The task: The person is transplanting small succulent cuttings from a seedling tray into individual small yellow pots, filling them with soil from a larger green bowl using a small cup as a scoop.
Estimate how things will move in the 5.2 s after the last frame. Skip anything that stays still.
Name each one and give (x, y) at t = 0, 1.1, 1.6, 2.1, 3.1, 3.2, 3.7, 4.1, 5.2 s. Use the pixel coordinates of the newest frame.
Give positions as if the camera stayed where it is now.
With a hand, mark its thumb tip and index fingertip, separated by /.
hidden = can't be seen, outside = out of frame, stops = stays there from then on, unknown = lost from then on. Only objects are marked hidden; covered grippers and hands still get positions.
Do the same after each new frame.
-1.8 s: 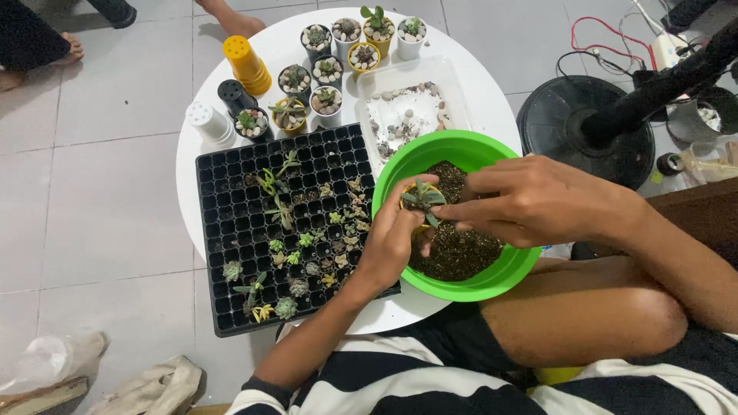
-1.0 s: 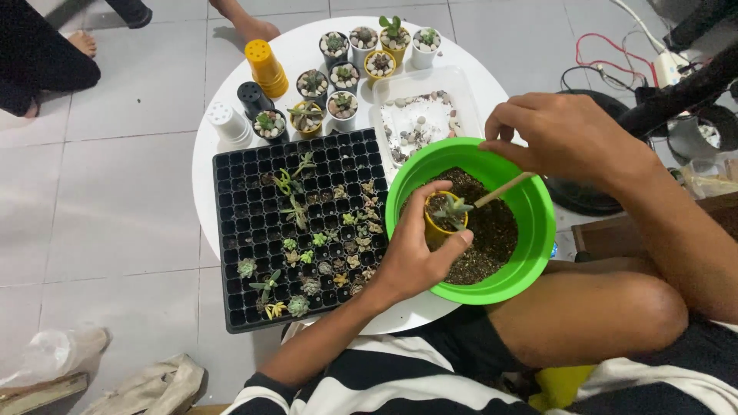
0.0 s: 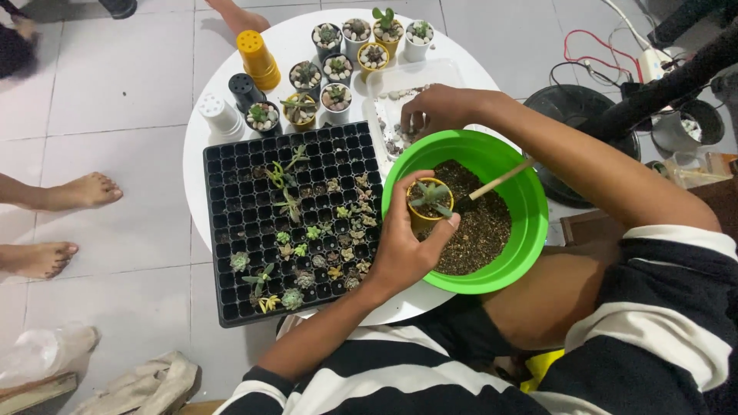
handful of small pebbles: hidden (444, 96) (451, 90) (472, 125) (481, 179) (483, 178) (473, 185) (483, 182) hidden
left hand: (454, 221)/(430, 175) (448, 216)/(430, 171) (449, 218)/(427, 177) (445, 215)/(426, 174) (452, 215)/(415, 187) (453, 214)/(419, 190) (447, 209)/(418, 184) (449, 211)/(422, 187) (449, 212)/(430, 186)
right hand: (416, 144)/(408, 130) (452, 91)/(428, 85) (448, 76)/(434, 84) (475, 130)/(449, 125) (486, 176)/(468, 185) (489, 173)/(470, 177) (480, 191)/(465, 180) (483, 171)/(483, 193) (461, 197)/(461, 191)

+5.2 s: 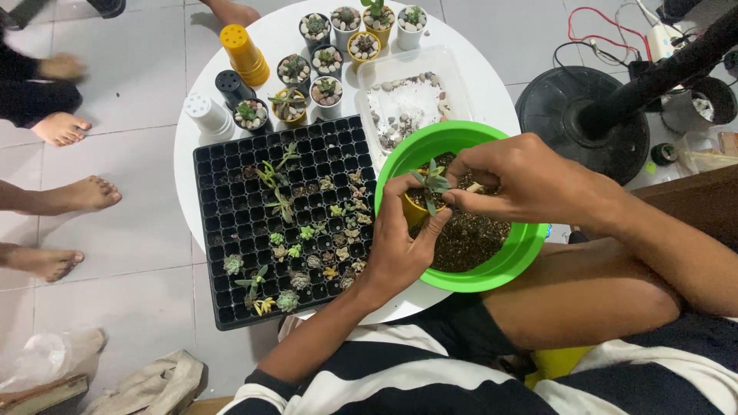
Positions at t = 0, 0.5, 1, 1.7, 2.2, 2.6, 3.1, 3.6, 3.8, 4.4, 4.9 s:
handful of small pebbles: hidden hidden (475, 164) hidden hidden hidden hidden (456, 182) (453, 189) (450, 190) (463, 177)
left hand: (442, 211)/(421, 184) (441, 212)/(422, 182) (440, 217)/(416, 190) (443, 217)/(419, 190) (437, 210)/(410, 196) (442, 214)/(409, 186) (453, 220)/(417, 191) (442, 219)/(413, 195) (438, 222)/(414, 189) (441, 221)/(419, 203) (440, 210)/(410, 189)
right hand: (454, 195)/(455, 188) (467, 167)/(468, 184) (473, 174)/(454, 175) (466, 158)/(438, 168) (484, 218)/(482, 226) (486, 200)/(478, 202) (486, 195)/(455, 193) (460, 193)/(446, 177) (457, 195)/(435, 183) (444, 203)/(435, 196) (473, 176)/(446, 179)

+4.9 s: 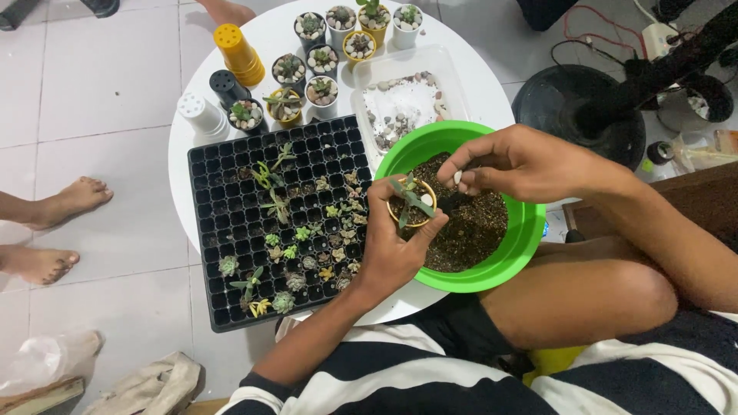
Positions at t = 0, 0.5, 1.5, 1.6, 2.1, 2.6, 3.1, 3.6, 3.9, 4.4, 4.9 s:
small yellow pot with succulent: (412, 203) (417, 203) (431, 205) (431, 205) (433, 206) (434, 209) (432, 204) (430, 202) stops
handful of small pebbles: (458, 178) (453, 183) (449, 188) (449, 193) (445, 201) (445, 205) (437, 198) stops
left hand: (435, 211)/(405, 189) (444, 215)/(411, 195) (453, 222)/(430, 194) (453, 223)/(430, 195) (452, 223)/(434, 194) (454, 225)/(437, 197) (456, 227)/(414, 187) (455, 224)/(414, 183) (451, 221)/(421, 170) (443, 214)/(424, 172) (442, 216)/(423, 185)
right hand: (468, 176)/(441, 179) (459, 181)/(442, 177) (458, 186)/(450, 181) (459, 191)/(451, 187) (455, 197)/(448, 192) (450, 201)/(448, 190) (481, 182)/(457, 188) (489, 180)/(462, 187) (471, 176)/(451, 180) (471, 166)/(443, 160) (458, 166)/(422, 149)

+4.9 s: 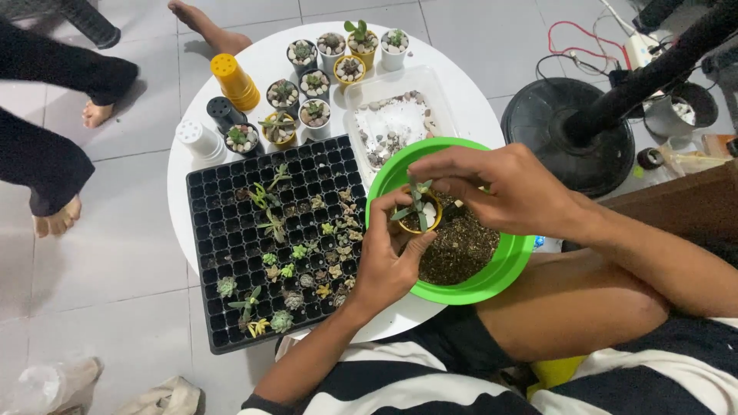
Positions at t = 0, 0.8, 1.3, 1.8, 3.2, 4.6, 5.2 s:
small yellow pot with succulent: (417, 212) (410, 209) (413, 216) (420, 224) (400, 213) (407, 219) (403, 223)
handful of small pebbles: hidden hidden hidden hidden (419, 98) (451, 185) (448, 179)
left hand: (432, 231)/(412, 202) (423, 225)/(402, 199) (432, 232)/(405, 205) (443, 240)/(418, 217) (423, 232)/(395, 202) (421, 235)/(402, 211) (419, 240)/(394, 211)
right hand: (443, 183)/(408, 168) (444, 190)/(427, 190) (443, 179)/(433, 176) (406, 112)/(380, 105) (417, 94)/(404, 89) (427, 201)/(410, 191) (423, 209)/(411, 196)

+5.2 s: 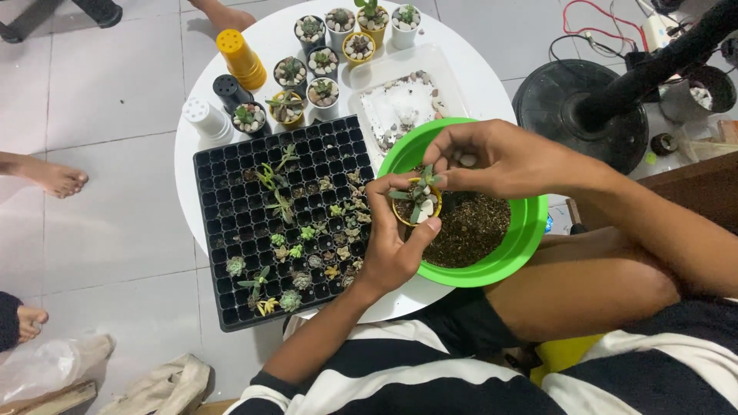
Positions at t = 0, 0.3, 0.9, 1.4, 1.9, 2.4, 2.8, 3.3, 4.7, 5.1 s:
right hand: (437, 188)/(425, 175) (426, 194)/(423, 178) (470, 166)/(440, 160) (448, 169)/(428, 169) (441, 169)/(432, 179) (441, 195)/(437, 197) (419, 232)/(418, 228) (417, 237)/(424, 232) (439, 180)/(431, 183) (439, 178)/(436, 174)

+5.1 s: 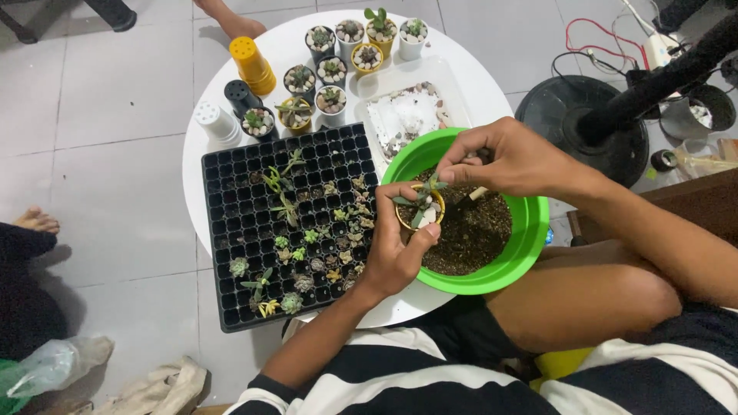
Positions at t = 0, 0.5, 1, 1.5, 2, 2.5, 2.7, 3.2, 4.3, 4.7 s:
handful of small pebbles: (472, 158) (463, 168) (459, 177) (455, 186) (451, 195) hidden hidden hidden (466, 186) (466, 189)
left hand: (429, 221)/(410, 198) (430, 223)/(412, 202) (426, 222)/(407, 200) (431, 222)/(412, 200) (434, 219)/(413, 206) (436, 218)/(401, 194) (438, 222)/(399, 197) (446, 225)/(400, 199) stops
right hand: (443, 184)/(440, 181) (434, 192)/(429, 185) (443, 196)/(438, 193) (469, 175)/(439, 191) (462, 184)/(441, 201) (459, 189)/(451, 201) (447, 217)/(445, 220) (450, 247)/(454, 237) (448, 205)/(450, 196) (446, 206)/(442, 199)

